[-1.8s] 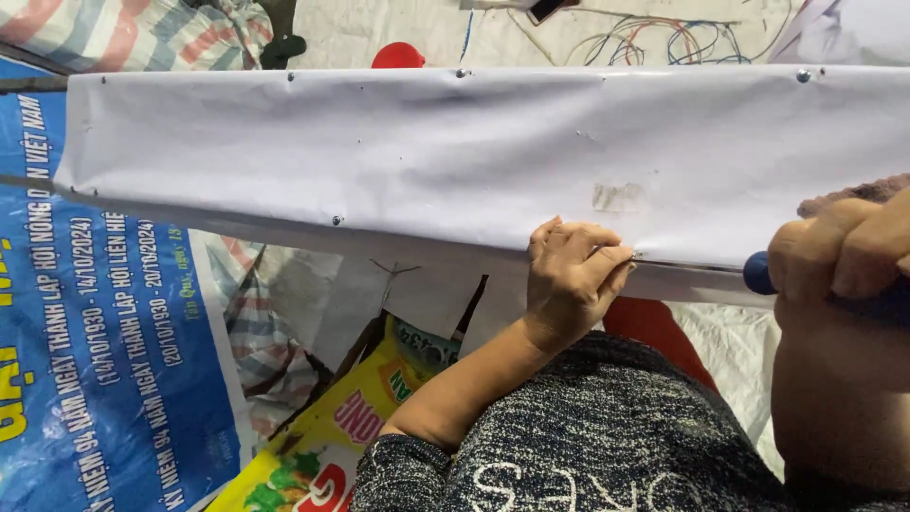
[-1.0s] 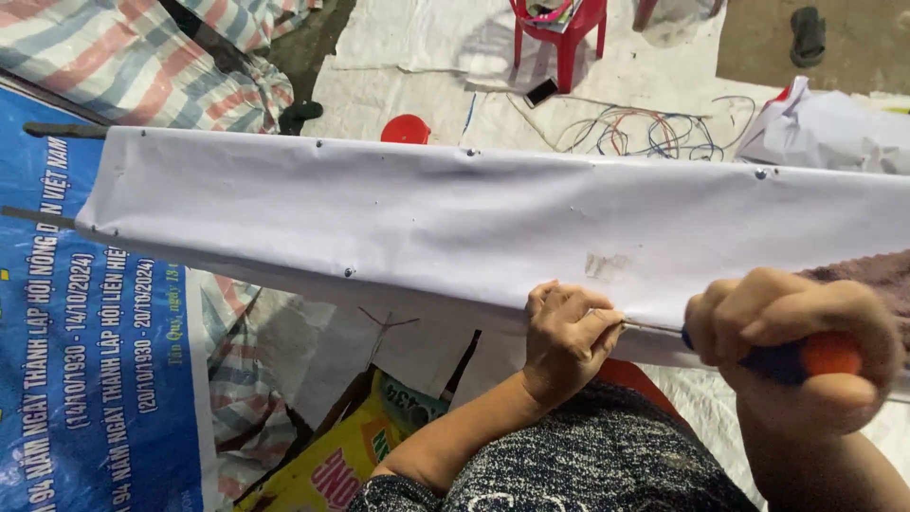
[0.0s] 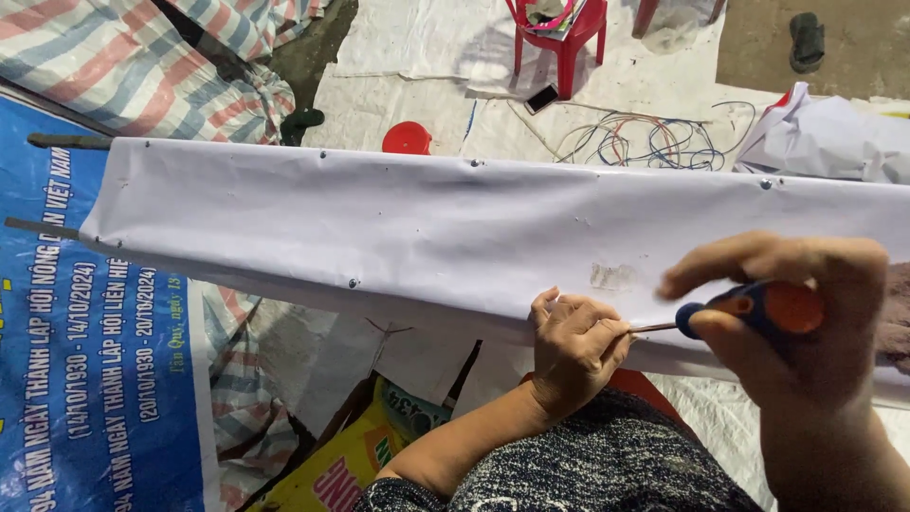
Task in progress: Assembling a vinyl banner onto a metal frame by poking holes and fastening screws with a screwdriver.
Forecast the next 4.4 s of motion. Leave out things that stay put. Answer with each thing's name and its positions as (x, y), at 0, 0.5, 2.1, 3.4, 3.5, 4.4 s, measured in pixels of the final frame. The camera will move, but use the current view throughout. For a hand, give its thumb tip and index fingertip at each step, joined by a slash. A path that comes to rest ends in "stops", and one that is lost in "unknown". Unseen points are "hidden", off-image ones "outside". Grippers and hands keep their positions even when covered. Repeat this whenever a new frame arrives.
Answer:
blue and orange screwdriver: (711, 319) (723, 327) outside outside outside outside
left hand: (629, 331)/(625, 330) (632, 338)/(617, 326) (751, 250)/(749, 220) (756, 203)/(749, 191) (757, 202)/(748, 191) (749, 204)/(745, 190)
right hand: (701, 326)/(769, 274) (751, 349)/(761, 288) outside outside outside outside

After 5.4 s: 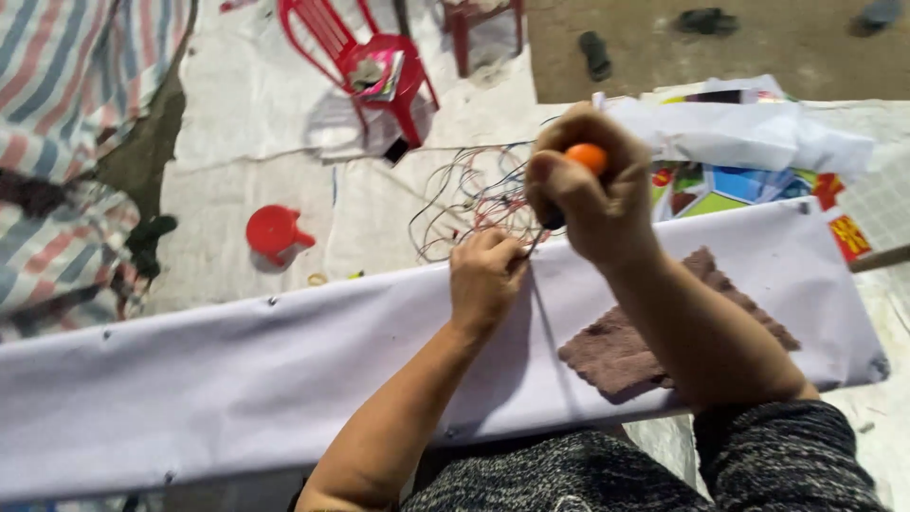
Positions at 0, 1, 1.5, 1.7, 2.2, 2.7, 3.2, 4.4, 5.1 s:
blue and orange screwdriver: (555, 208) (555, 210) (557, 209) (554, 210) (552, 213) (533, 201) (539, 198) (533, 205) (539, 213)
right hand: (538, 158)/(539, 166) (553, 154)/(563, 158) (554, 150)/(564, 156) (552, 154)/(563, 157) (549, 158)/(560, 161) (551, 180)/(530, 143) (506, 213)/(527, 158) (535, 208)/(507, 155) (544, 221)/(512, 179)

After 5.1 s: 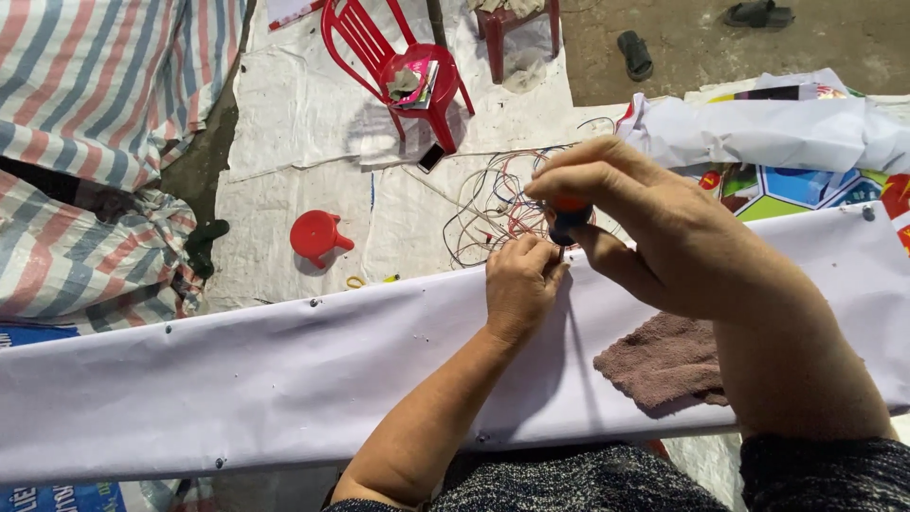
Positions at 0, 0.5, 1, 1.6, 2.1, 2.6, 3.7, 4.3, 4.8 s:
blue and orange screwdriver: (566, 220) (585, 204) (587, 205) (587, 205) (581, 212) (586, 203) (580, 221) (572, 213) (587, 205)
right hand: (571, 229)/(538, 187) (564, 221)/(558, 160) (555, 222)/(575, 153) (565, 224)/(553, 164) (561, 240)/(551, 162) (574, 223)/(576, 149) (572, 227)/(541, 172) (563, 215)/(543, 161) (558, 226)/(567, 152)

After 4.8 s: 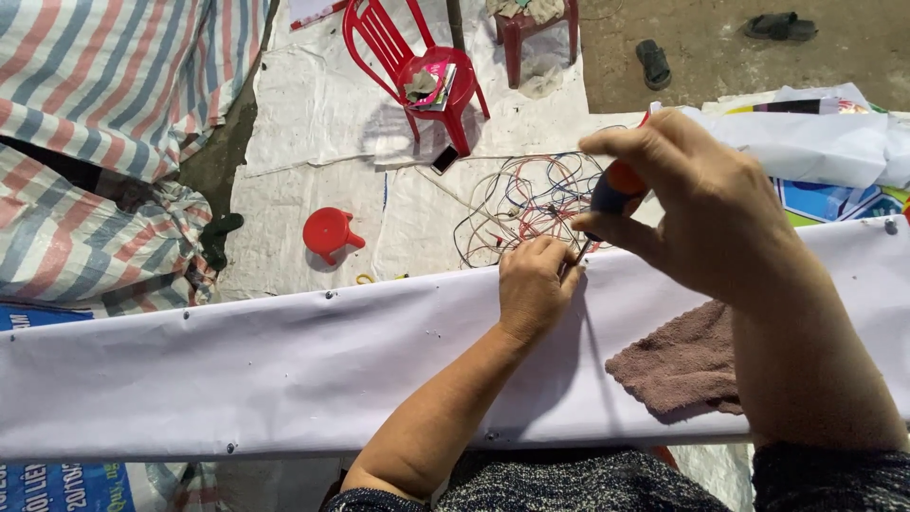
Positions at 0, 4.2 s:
brown cloth: (697, 360) (729, 271)
left hand: (581, 269)/(571, 265) (700, 330)/(681, 244)

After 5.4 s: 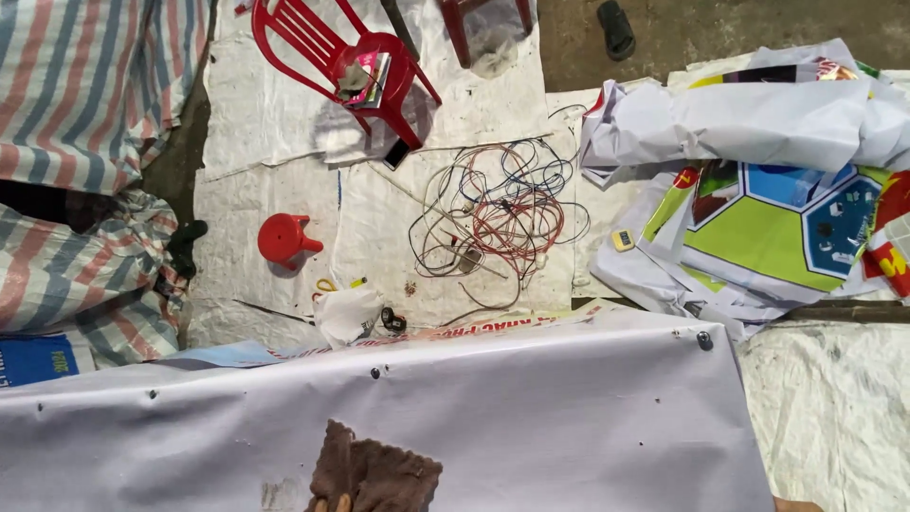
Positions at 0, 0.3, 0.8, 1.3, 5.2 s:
blue and orange screwdriver: hidden hidden outside outside (61, 408)
brown cloth: (373, 476) (431, 461) (559, 376) (379, 442) outside
left hand: (439, 500)/(451, 478) (427, 499)/(438, 477) (553, 476)/(559, 387) outside/(381, 465) (37, 471)/(14, 450)
right hand: (804, 465)/(802, 443) (784, 449)/(781, 449) outside/(754, 501) outside/(743, 488) outside/(92, 371)

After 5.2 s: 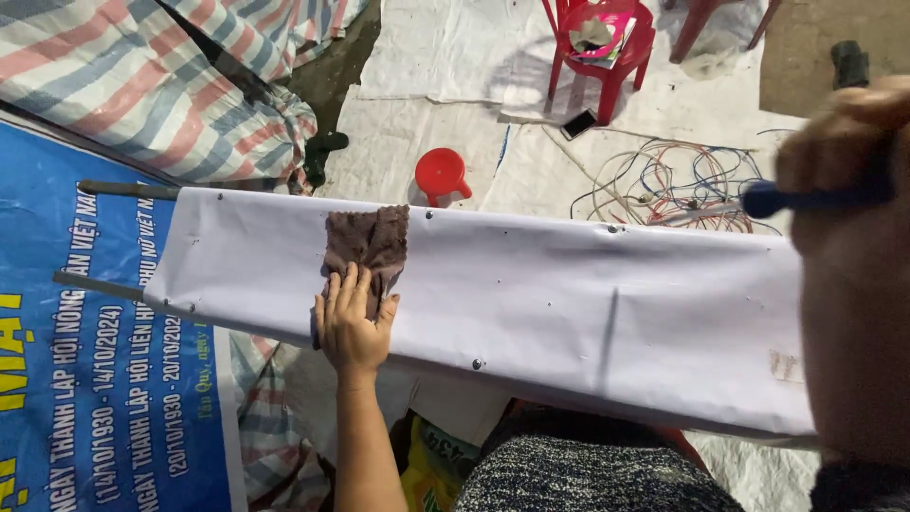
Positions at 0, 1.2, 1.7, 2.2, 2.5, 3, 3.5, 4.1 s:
blue and orange screwdriver: (768, 201) (716, 188) (683, 181) (704, 163) (697, 162) stops
right hand: outside/(885, 163) (813, 105)/(759, 114) (741, 149)/(719, 95) (713, 121)/(749, 60) (748, 115)/(734, 62) (725, 126)/(741, 62) (717, 119)/(731, 67) (713, 130)/(732, 61)

